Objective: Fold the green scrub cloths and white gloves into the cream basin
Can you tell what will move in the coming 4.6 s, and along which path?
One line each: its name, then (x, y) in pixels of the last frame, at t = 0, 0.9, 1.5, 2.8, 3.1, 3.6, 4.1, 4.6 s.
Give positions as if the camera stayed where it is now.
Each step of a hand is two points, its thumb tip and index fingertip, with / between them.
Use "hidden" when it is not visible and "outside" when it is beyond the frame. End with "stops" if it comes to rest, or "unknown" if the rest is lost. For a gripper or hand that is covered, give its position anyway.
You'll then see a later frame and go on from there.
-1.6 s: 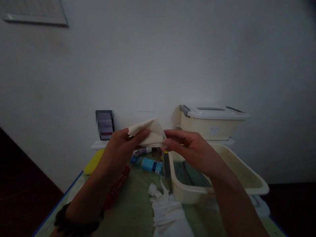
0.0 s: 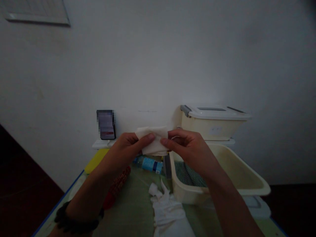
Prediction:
white rubber glove: (154, 141) (155, 149) (156, 162) (160, 138) (163, 138) (164, 136) (202, 135) (215, 160)
cream plastic basin: (219, 174) (219, 174) (219, 174) (219, 174) (219, 174) (219, 174) (219, 174) (213, 170)
left hand: (156, 137)/(157, 149) (163, 160)/(161, 157) (161, 171)/(157, 168) (164, 149)/(161, 126) (168, 153)/(163, 128) (169, 152)/(161, 122) (189, 131)/(177, 113) (191, 145)/(191, 144)
right hand: (159, 140)/(161, 141) (160, 142)/(160, 139) (159, 153)/(148, 142) (166, 132)/(163, 133) (166, 133)/(161, 131) (168, 129)/(163, 130) (206, 127)/(199, 132) (211, 154)/(216, 161)

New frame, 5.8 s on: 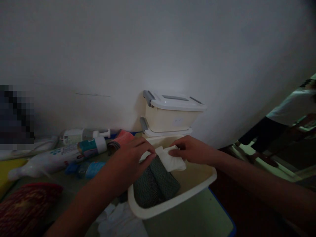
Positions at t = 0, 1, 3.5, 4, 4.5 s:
white rubber glove: (170, 159) (173, 163) (174, 160) (173, 161) (177, 162)
right hand: (168, 153)/(170, 159) (170, 155)/(167, 154) (170, 159)/(168, 152) (174, 170)/(171, 163) unknown

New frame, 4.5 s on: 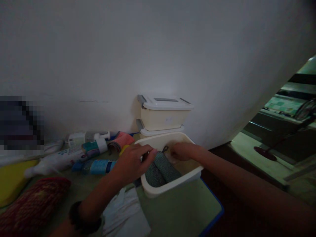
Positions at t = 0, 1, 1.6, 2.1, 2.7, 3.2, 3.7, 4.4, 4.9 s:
white rubber glove: (171, 156) (179, 157) stops
cream plastic basin: (167, 163) (179, 160) stops
left hand: (155, 152)/(153, 159) (103, 191)/(107, 189) (78, 179)/(78, 185) (84, 176)/(81, 184) (62, 176)/(64, 178) outside outside outside (48, 147)/(57, 126)

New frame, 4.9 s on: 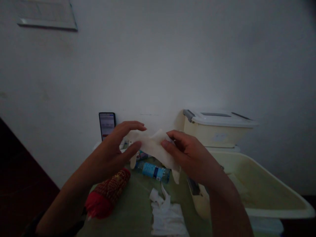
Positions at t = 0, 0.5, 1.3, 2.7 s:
white rubber glove: (154, 145) (169, 169) (170, 174) (165, 171)
left hand: (141, 142)/(143, 129) (143, 156)/(145, 154) (149, 156)/(148, 156) (151, 158)/(150, 153)
right hand: (161, 142)/(160, 149) (162, 163)/(162, 152) (166, 146)/(162, 146) (166, 145)/(166, 148)

